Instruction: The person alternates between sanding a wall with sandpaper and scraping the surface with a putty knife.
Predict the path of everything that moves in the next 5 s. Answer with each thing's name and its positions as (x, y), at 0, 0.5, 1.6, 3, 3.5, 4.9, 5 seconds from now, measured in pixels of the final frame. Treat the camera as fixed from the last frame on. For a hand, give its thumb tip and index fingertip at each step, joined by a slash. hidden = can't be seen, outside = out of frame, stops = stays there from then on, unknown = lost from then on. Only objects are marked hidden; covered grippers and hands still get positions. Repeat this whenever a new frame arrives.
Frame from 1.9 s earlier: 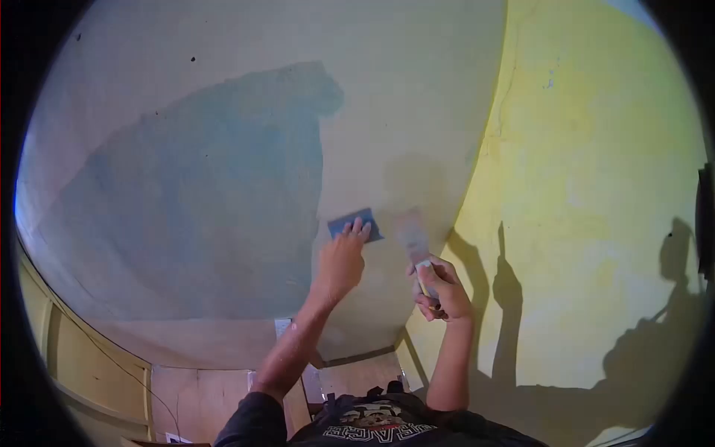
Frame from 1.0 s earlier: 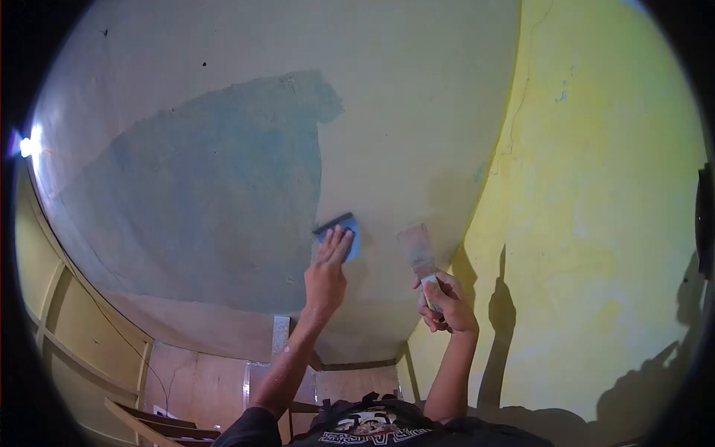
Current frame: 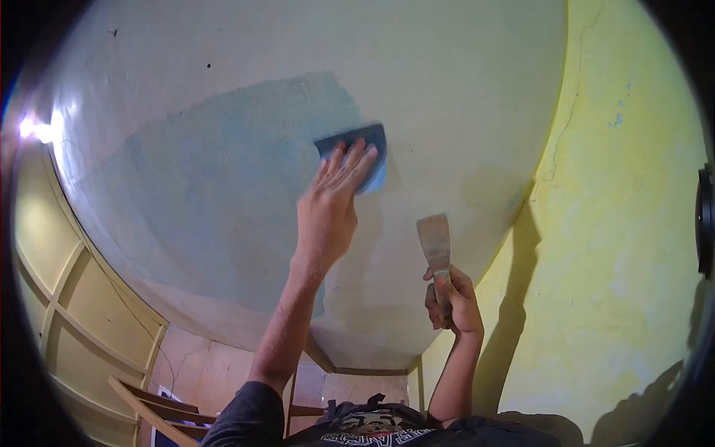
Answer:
dark blue sandpaper sheet: (353, 154) (275, 207) (283, 212) stops
putty knife with yellow handle: (439, 267) (399, 212) (365, 176) (362, 173) (363, 171) (345, 160) (346, 151)
left hand: (335, 184)/(366, 143) (280, 235)/(283, 199) (282, 241)/(289, 202) (285, 236)/(289, 202) stops
right hand: (439, 272)/(427, 278) (398, 217)/(383, 221) (363, 172)/(352, 183) (365, 164)/(354, 179) (358, 166)/(352, 180) (339, 150)/(336, 165) (338, 142)/(335, 159)

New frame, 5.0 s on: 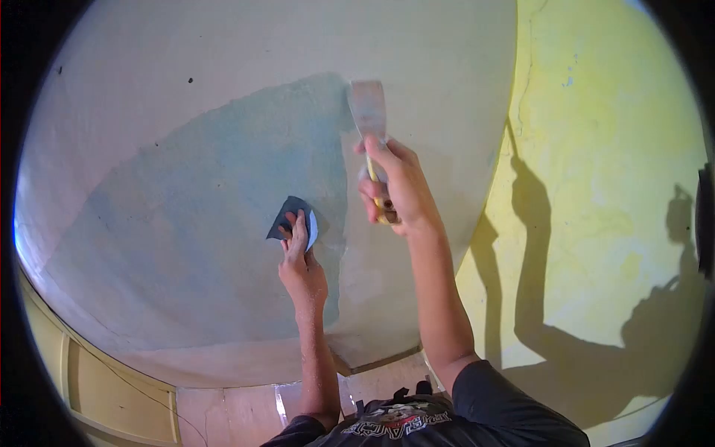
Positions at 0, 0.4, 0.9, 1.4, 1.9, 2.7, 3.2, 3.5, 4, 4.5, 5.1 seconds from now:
dark blue sandpaper sheet: (293, 221) (292, 223) (292, 222) (292, 223) (292, 224) (291, 221) (380, 161) (359, 152) (384, 179) (359, 176) (372, 223)
putty knife with yellow handle: (374, 142) (372, 146) (371, 145) (359, 142) (356, 141) (363, 168) (469, 211) (471, 207) (471, 207) (469, 211) (463, 211)
left hand: (303, 246)/(297, 212) (304, 248)/(299, 212) (301, 247)/(296, 211) (301, 247)/(297, 213) (301, 247)/(297, 213) (301, 246)/(294, 212) (375, 189)/(389, 147) (359, 189)/(369, 140) (369, 203)/(394, 164) (350, 204)/(368, 161) (369, 254)/(380, 218)
right hand: (369, 134)/(359, 153) (364, 137)/(354, 153) (366, 136)/(356, 154) (353, 133)/(347, 152) (351, 128)/(344, 150) (360, 164)/(351, 181) (471, 208)/(455, 217) (473, 206)/(457, 215) (472, 206)/(458, 213) (468, 211)/(456, 218) (460, 212)/(449, 219)

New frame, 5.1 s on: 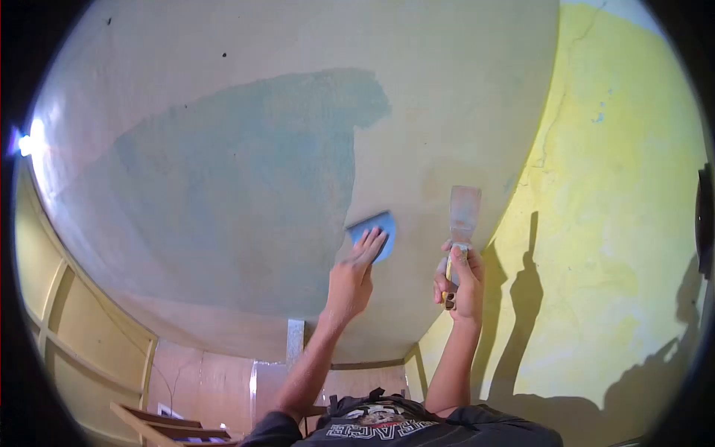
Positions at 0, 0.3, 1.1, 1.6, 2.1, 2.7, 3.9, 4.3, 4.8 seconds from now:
dark blue sandpaper sheet: (372, 235) (304, 229) (301, 232) (315, 245) (328, 223) stops
putty knife with yellow handle: (460, 245) (447, 248) (447, 243) (420, 243) (440, 211) (432, 200) (426, 202) (427, 200) (442, 197)
left hand: (363, 263)/(381, 232) (311, 259)/(310, 229) (309, 257)/(309, 227) (322, 266)/(320, 234) (333, 254)/(338, 220) (328, 255)/(336, 224) (331, 254)/(336, 226) (331, 257)/(336, 231) (329, 254)/(335, 224)
right hand: (456, 245)/(445, 249) (447, 248)/(434, 249) (448, 245)/(429, 241) (417, 247)/(399, 241) (444, 208)/(421, 204) (434, 194)/(413, 190) (438, 194)/(409, 188) (436, 192)/(406, 183) (447, 189)/(422, 188)

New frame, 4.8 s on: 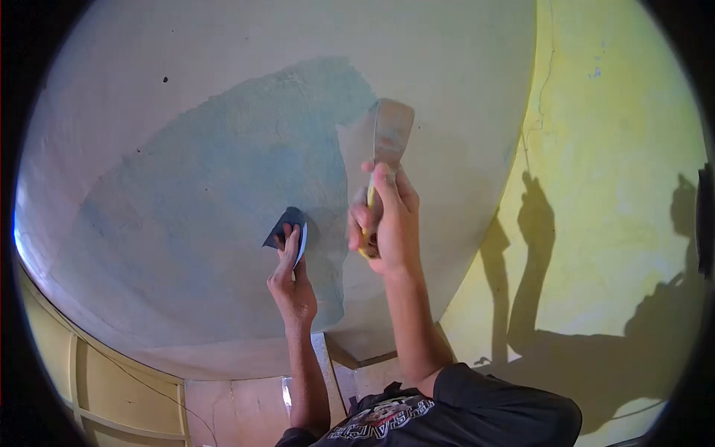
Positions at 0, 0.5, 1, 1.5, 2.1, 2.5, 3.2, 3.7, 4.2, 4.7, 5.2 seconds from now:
dark blue sandpaper sheet: (287, 232) (289, 233) (288, 232) (287, 233) (285, 234) (286, 234) (287, 229) (300, 149) (296, 148) (296, 148) (301, 147)
putty knife with yellow handle: (384, 169) (394, 170) (394, 150) (389, 151) (388, 163) (385, 169) (371, 157) (366, 149) (359, 148) (353, 152) (351, 149)
left hand: (298, 257)/(294, 226) (299, 255)/(295, 223) (297, 254)/(294, 223) (296, 254)/(292, 224) (293, 257)/(291, 226) (293, 255)/(292, 227) (292, 253)/(291, 219) (300, 179)/(307, 133) (296, 180)/(302, 133) (298, 178)/(302, 130) (303, 177)/(305, 131)
right hand: (385, 159)/(363, 166) (392, 163)/(376, 174) (390, 144)/(378, 160) (387, 144)/(374, 161) (386, 155)/(379, 170) (380, 164)/(379, 176) (366, 151)/(367, 163) (363, 143)/(364, 157) (355, 142)/(356, 156) (351, 142)/(350, 158) (351, 139)/(347, 156)

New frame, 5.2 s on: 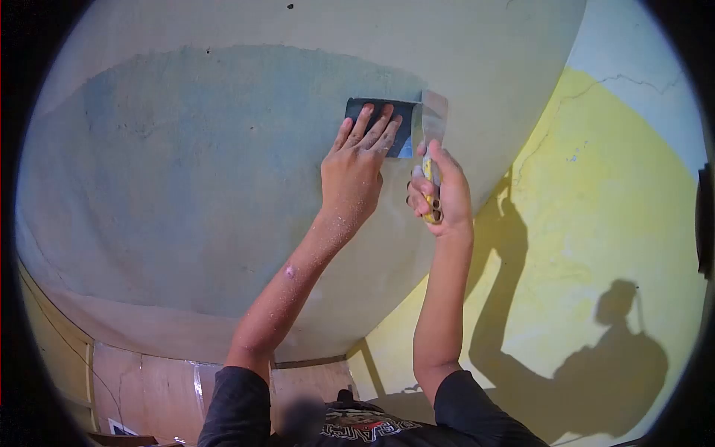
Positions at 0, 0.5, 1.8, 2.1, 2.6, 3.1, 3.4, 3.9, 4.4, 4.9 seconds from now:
dark blue sandpaper sheet: (380, 126) (373, 128) (367, 126) (368, 125) (366, 125) (366, 126) (367, 125) (381, 96) (416, 187) (410, 149)
putty knife with yellow handle: (431, 149) (429, 146) (416, 135) (427, 141) (431, 140) (423, 133) (415, 130) (459, 221) (449, 257) (447, 259)
left hand: (364, 155)/(392, 115) (360, 158)/(389, 118) (353, 156)/(384, 114) (352, 157)/(383, 116) (351, 155)/(380, 116) (352, 157)/(381, 117) (352, 156)/(382, 116) (368, 133)/(401, 92) (404, 210)/(432, 180) (387, 170)/(426, 144)
right hand: (438, 141)/(421, 153) (437, 139)/(419, 151) (425, 124)/(406, 140) (438, 129)/(418, 144) (440, 129)/(422, 143) (433, 124)/(416, 141) (426, 119)/(407, 135) (471, 218)/(450, 225) (455, 253)/(441, 260) (453, 255)/(438, 260)

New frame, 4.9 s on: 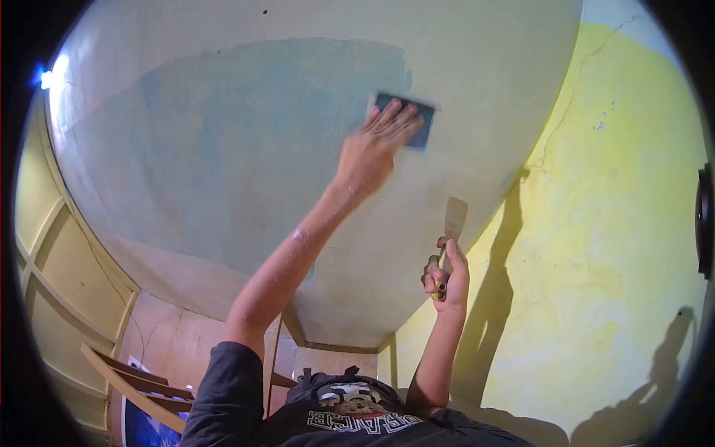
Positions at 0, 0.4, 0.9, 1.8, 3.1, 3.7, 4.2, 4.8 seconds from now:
dark blue sandpaper sheet: (402, 120) (371, 95) (332, 133) stops
putty knife with yellow handle: (448, 244) (437, 233) (427, 144) (413, 120) (405, 112) (398, 103) (398, 108) (401, 110)
left hand: (380, 140)/(417, 115) (362, 127)/(386, 89) (323, 155)/(340, 122) (320, 153)/(338, 125) (321, 153)/(338, 125) (319, 162)/(338, 126) stops
right hand: (454, 240)/(439, 244) (440, 228)/(425, 234) (424, 139)/(410, 149) (412, 114)/(400, 129) (400, 99)/(394, 116) (397, 99)/(392, 114) (401, 101)/(393, 119) (404, 99)/(394, 116)

